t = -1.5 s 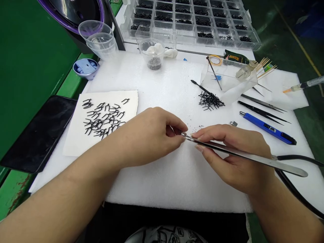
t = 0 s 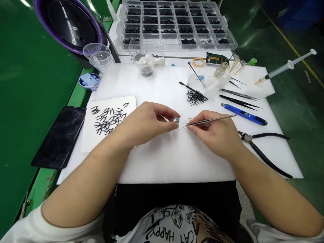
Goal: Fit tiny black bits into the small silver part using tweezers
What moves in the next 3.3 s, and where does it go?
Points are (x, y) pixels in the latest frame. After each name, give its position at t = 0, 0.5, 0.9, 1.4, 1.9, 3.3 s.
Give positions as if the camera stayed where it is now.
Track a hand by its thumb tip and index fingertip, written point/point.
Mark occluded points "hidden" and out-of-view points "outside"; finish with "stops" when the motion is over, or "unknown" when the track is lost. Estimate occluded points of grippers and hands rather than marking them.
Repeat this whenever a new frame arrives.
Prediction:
long silver tweezers: (211, 120) (208, 121) (224, 124) (221, 124) (219, 125) (217, 120)
left hand: (179, 125)/(179, 119) (181, 130)/(181, 125) (183, 131)/(180, 127) (183, 131)/(180, 127) (182, 131)/(180, 128) (176, 122)/(178, 120)

